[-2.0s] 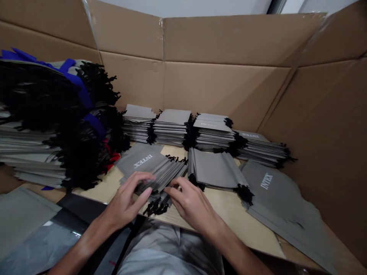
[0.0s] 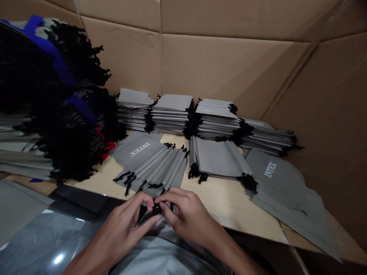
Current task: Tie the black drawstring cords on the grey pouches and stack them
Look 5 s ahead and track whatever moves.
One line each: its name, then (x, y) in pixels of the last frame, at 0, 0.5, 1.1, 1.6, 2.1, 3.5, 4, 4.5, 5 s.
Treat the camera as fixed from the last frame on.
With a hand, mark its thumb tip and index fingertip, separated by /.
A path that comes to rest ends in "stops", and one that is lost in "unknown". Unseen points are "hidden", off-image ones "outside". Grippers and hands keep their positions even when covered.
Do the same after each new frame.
right hand: (163, 205)/(153, 205) (162, 204)/(152, 199) (165, 201)/(155, 200) (167, 203)/(154, 200) (166, 203)/(155, 200) (160, 202)/(158, 199) (160, 202)/(159, 200) (163, 205)/(162, 203) (165, 209)/(162, 207)

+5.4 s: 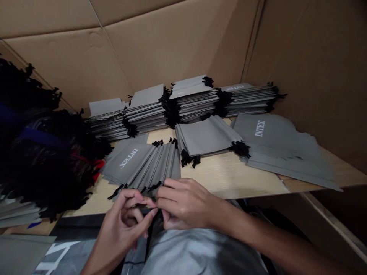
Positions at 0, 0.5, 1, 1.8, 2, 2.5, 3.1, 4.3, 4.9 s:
fanned bunch of grey drawstring pouches: (149, 168) (150, 168) (152, 169) (152, 168) (151, 169) (147, 164) (146, 170) (139, 171) (140, 170)
left hand: (157, 209)/(139, 201) (156, 214)/(147, 212) (157, 215)/(142, 209) (159, 196)/(142, 198) (156, 195)/(149, 194) (153, 199)/(135, 202) (155, 214)/(150, 206) (137, 213)/(141, 211) (145, 211)/(142, 210)
right hand: (162, 210)/(160, 209) (159, 215)/(162, 213) (163, 212)/(164, 215) (163, 202)/(156, 200) (162, 199)/(156, 197) (156, 198)/(153, 192) (157, 205)/(154, 201) (152, 204)/(156, 207) (147, 205)/(146, 202)

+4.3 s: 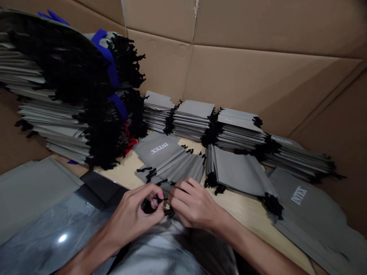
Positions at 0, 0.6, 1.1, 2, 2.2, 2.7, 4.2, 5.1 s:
fanned bunch of grey drawstring pouches: (172, 165) (172, 164) (172, 164) (172, 165) (172, 165) (173, 164) (178, 167) (180, 163)
left hand: (158, 201)/(163, 202) (163, 203)/(159, 200) (161, 202)/(156, 206) (161, 203)/(166, 204) (160, 200)/(162, 205) (159, 197)/(159, 199) (165, 210)/(166, 205) (183, 201)/(185, 201)
right hand: (173, 201)/(172, 205) (168, 200)/(166, 196) (171, 198)/(168, 197) (171, 200)/(171, 204) (173, 199)/(173, 204) (172, 198)/(172, 204) (189, 205)/(185, 204) (196, 202)/(190, 194)

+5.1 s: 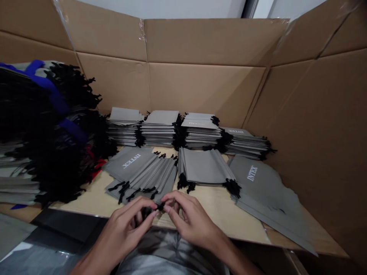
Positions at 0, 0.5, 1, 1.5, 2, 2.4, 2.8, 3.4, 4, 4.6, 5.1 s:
left hand: (154, 213)/(157, 211) (138, 231)/(137, 224) (134, 226)/(139, 220) (133, 215)/(146, 210) (135, 215)/(141, 217) (136, 217)/(142, 221) (135, 216)/(141, 220) (137, 217)/(141, 220) (139, 217)/(147, 203) (139, 215)/(148, 211) (140, 215)/(145, 214)
right hand: (166, 209)/(160, 203) (168, 212)/(160, 213) (150, 221)/(144, 220) (151, 218)/(148, 216) (149, 221)/(148, 217) (150, 218)/(149, 219) (151, 216)/(150, 217) (155, 220)/(151, 218) (154, 217)/(150, 214) (156, 215)/(151, 211) (155, 212)/(150, 210)

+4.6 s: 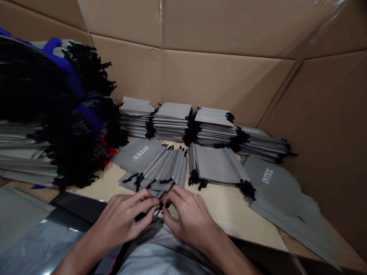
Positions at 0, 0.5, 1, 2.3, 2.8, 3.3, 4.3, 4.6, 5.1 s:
right hand: (167, 208)/(162, 203) (166, 205)/(161, 202) (163, 204)/(162, 199) (162, 208)/(165, 195) (166, 207)/(166, 197) (164, 209)/(165, 204) (162, 210)/(163, 206) (163, 207)/(164, 204) (160, 208)/(162, 201)

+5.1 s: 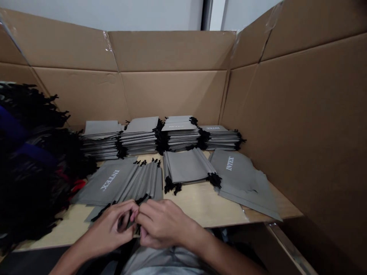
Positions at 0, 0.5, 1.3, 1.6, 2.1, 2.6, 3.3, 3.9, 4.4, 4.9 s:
left hand: (131, 225)/(131, 224) (130, 226)/(129, 225) (137, 227)/(133, 225) (130, 231)/(133, 233) (128, 224)/(127, 233) (125, 225)/(126, 217) (121, 233)/(127, 226) (121, 232)/(124, 232) (121, 235)/(127, 221) (121, 235)/(125, 221)
right hand: (138, 230)/(140, 222) (138, 231)/(139, 221) (148, 217)/(139, 215) (144, 224)/(137, 221) (136, 226)/(133, 217) (130, 224)/(132, 224) (126, 231)/(134, 233) (128, 232)/(132, 233) (136, 222)/(138, 230) (134, 223)/(136, 231)

